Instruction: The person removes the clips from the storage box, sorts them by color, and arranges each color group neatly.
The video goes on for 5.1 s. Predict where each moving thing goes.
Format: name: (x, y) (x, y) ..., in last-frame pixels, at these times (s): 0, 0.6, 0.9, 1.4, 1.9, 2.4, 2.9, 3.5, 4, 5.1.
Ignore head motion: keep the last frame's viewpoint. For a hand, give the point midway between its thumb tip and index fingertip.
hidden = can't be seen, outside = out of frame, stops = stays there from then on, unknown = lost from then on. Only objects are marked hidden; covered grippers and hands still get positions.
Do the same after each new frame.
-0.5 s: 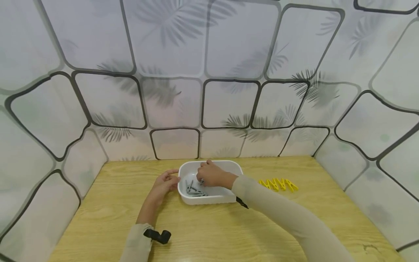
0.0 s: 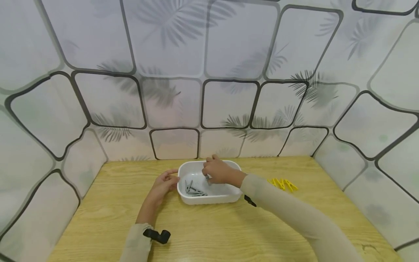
gray clothespin: (208, 177) (221, 174) (233, 173) (257, 172) (267, 185) (266, 194) (267, 196) (266, 197) stops
gray clothespin: (209, 181) (217, 176) stops
right hand: (208, 179) (220, 176) (234, 173) (258, 173) (268, 187) (269, 197) (271, 201) (268, 202) (267, 203) (253, 174)

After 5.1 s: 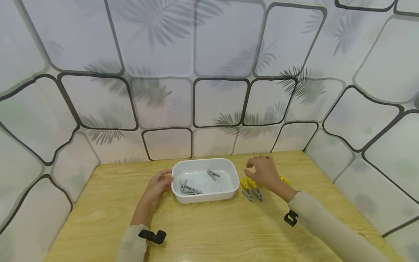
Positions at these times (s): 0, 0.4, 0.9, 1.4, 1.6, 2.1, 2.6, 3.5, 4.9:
gray clothespin: (213, 175) (213, 175) (213, 175) (211, 174) (211, 173) (209, 175) (207, 176) (213, 174) (231, 173)
right hand: (246, 170) (230, 161) (215, 165) (212, 173) (212, 175) (209, 177) (207, 180) (213, 177) (232, 173)

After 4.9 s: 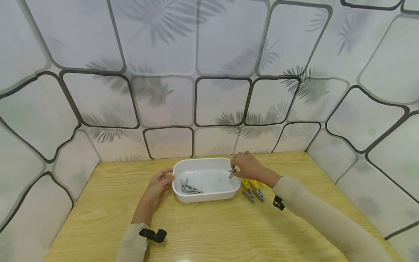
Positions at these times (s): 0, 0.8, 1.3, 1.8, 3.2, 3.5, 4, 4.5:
gray clothespin: (232, 172) (262, 167) (274, 181) (271, 189) (268, 192) stops
right hand: (234, 173) (263, 167) (275, 182) (273, 190) (269, 196) (266, 189) (243, 171) (211, 173)

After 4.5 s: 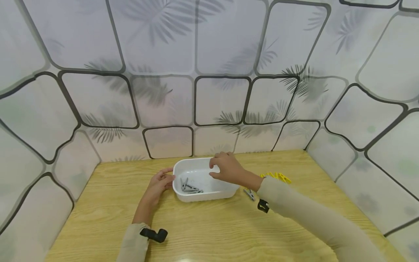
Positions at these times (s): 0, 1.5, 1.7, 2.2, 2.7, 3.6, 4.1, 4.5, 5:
gray clothespin: (191, 188) (191, 188) (191, 186) (191, 187) (202, 182) (234, 169) (256, 169) (273, 176) (282, 185)
right hand: (211, 172) (193, 185) (192, 187) (196, 186) (206, 179) (236, 171) (260, 171) (275, 178) (284, 187)

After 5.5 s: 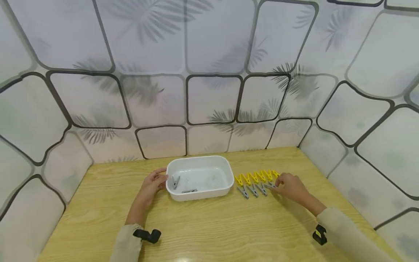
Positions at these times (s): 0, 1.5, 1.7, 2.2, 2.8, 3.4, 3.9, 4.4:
gray clothespin: (175, 183) (175, 183) (175, 183) (175, 183) (175, 183) (176, 183) (178, 178) (182, 175)
right hand: (274, 189) (257, 176) (245, 173) (202, 172) (180, 183) (178, 186) (186, 182) (189, 178)

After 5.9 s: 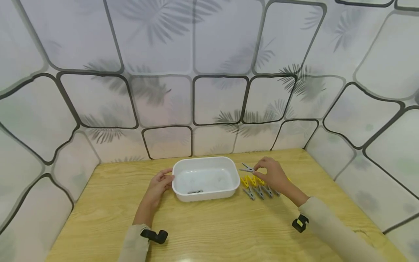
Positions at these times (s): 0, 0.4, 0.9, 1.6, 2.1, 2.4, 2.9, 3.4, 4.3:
gray clothespin: (247, 169) (271, 172) (284, 180) (284, 186) (282, 187) (283, 187) (282, 188) (282, 188) hidden
right hand: (254, 173) (277, 177) (289, 185) (289, 190) (288, 193) (288, 195) (281, 185) (242, 168) (204, 189)

